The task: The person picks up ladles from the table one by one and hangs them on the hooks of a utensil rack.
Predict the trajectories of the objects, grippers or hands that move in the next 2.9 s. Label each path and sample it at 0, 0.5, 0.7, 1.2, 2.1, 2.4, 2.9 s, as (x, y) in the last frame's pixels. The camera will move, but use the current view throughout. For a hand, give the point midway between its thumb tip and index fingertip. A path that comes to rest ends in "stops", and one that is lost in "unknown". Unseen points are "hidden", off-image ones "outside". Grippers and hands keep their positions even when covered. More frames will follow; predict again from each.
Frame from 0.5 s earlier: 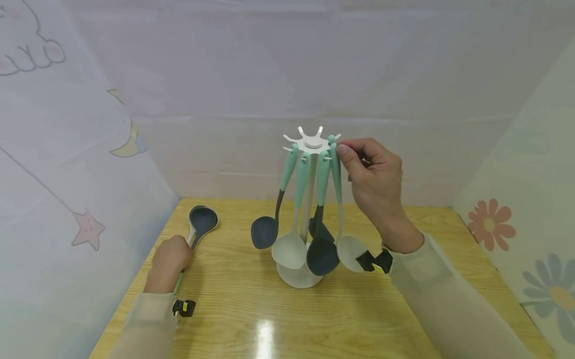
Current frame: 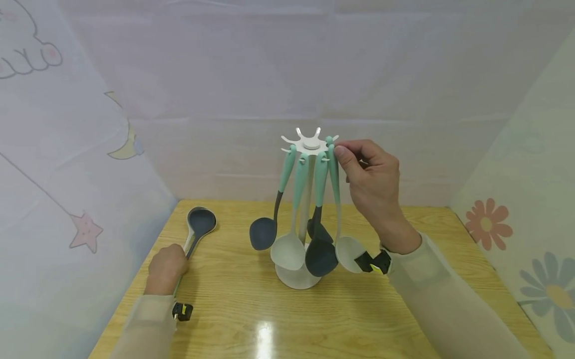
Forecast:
large dark ladle with mint handle: (189, 252) (189, 252) (190, 252) (191, 252) (217, 245) (220, 235) (227, 228)
left hand: (184, 266) (184, 266) (185, 264) (187, 268) (228, 248) (231, 239) (234, 226)

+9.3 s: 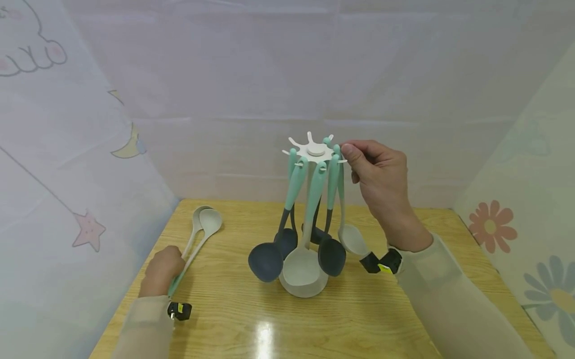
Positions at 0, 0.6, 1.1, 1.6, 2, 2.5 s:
white ladle with mint handle: (190, 260) (191, 256) (194, 258) (204, 259) (218, 247) (230, 235)
left hand: (183, 264) (181, 263) (187, 273) (206, 272) (229, 251) (237, 236)

